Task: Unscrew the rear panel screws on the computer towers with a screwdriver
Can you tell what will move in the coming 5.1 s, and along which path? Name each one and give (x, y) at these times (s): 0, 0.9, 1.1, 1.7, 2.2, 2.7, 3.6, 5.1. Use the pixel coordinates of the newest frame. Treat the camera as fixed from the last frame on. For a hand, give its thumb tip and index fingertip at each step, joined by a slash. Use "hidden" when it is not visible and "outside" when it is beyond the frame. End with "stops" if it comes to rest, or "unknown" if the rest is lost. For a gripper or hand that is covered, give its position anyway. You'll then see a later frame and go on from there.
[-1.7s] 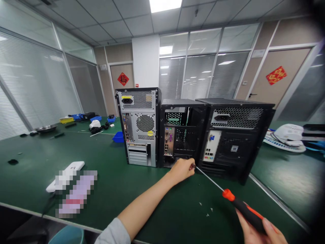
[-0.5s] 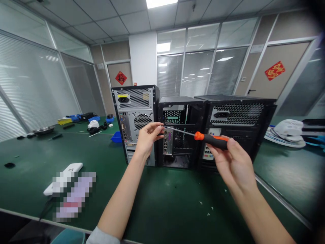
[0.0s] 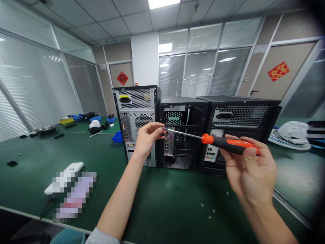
orange and black screwdriver: (209, 140) (199, 137) (196, 139) (184, 138) (162, 134) (143, 158) (122, 181) (118, 179)
small metal screw: (164, 128) (158, 129) (155, 129) (145, 133) (134, 132) hidden hidden hidden
left hand: (164, 129)/(163, 126) (157, 129)/(157, 127) (155, 130)/(155, 128) (146, 133)/(143, 130) (135, 134)/(132, 131) (119, 138)/(118, 137) (123, 147)/(125, 146) (118, 147)/(124, 146)
right hand: (251, 146)/(245, 140) (235, 142)/(234, 137) (232, 142)/(228, 141) (205, 143)/(213, 135) (174, 138)/(189, 127) (150, 172)/(148, 167) (120, 203)/(113, 209) (111, 200)/(104, 203)

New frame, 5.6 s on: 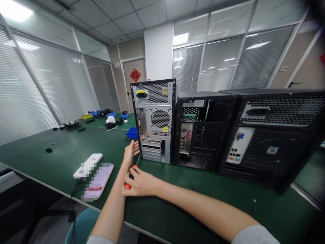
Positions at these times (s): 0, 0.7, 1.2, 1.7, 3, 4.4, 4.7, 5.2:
left hand: (134, 141)/(139, 141) (134, 141)/(139, 141) (135, 143)/(139, 141) (135, 143)/(139, 142) (135, 144)/(139, 143) (135, 144)/(138, 143) (135, 145)/(137, 145) (136, 163)/(137, 171)
right hand: (127, 186)/(124, 187) (126, 180)/(123, 182) (128, 185)/(122, 188) (129, 192)/(123, 190) (125, 185)/(121, 184) (126, 185)/(127, 186) (126, 185)/(127, 188) (128, 183)/(129, 186)

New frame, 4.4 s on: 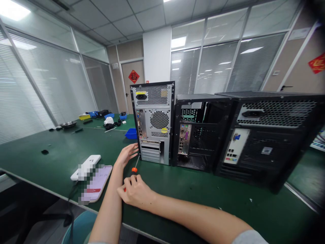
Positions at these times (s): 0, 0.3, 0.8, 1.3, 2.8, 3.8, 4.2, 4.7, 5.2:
left hand: (135, 145)/(138, 144) (135, 146)/(136, 146) (135, 164)/(136, 172) (137, 170)/(138, 170) (136, 168)/(138, 172) (133, 169)/(137, 170) (134, 171)/(136, 170) stops
right hand: (126, 186)/(126, 188) (126, 186)/(127, 189) (128, 184)/(129, 187) (126, 188)/(125, 184) (124, 197)/(124, 196) (123, 194)/(124, 196) (122, 194)/(124, 195) (122, 193)/(124, 192) (123, 200)/(121, 193)

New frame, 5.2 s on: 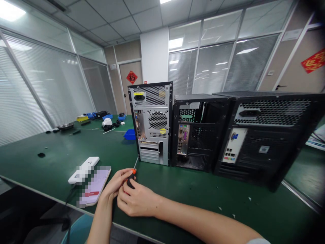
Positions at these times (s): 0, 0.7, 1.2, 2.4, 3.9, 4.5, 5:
right hand: (122, 203)/(120, 196) (123, 204)/(120, 195) (123, 201)/(120, 195) (121, 198)/(122, 195) stops

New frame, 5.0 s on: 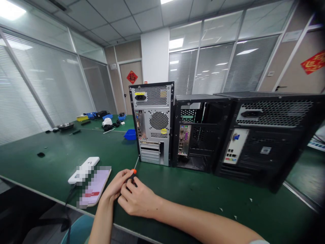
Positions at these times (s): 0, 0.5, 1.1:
right hand: (122, 198)/(124, 197) (121, 206)/(122, 200) (123, 206)/(121, 198)

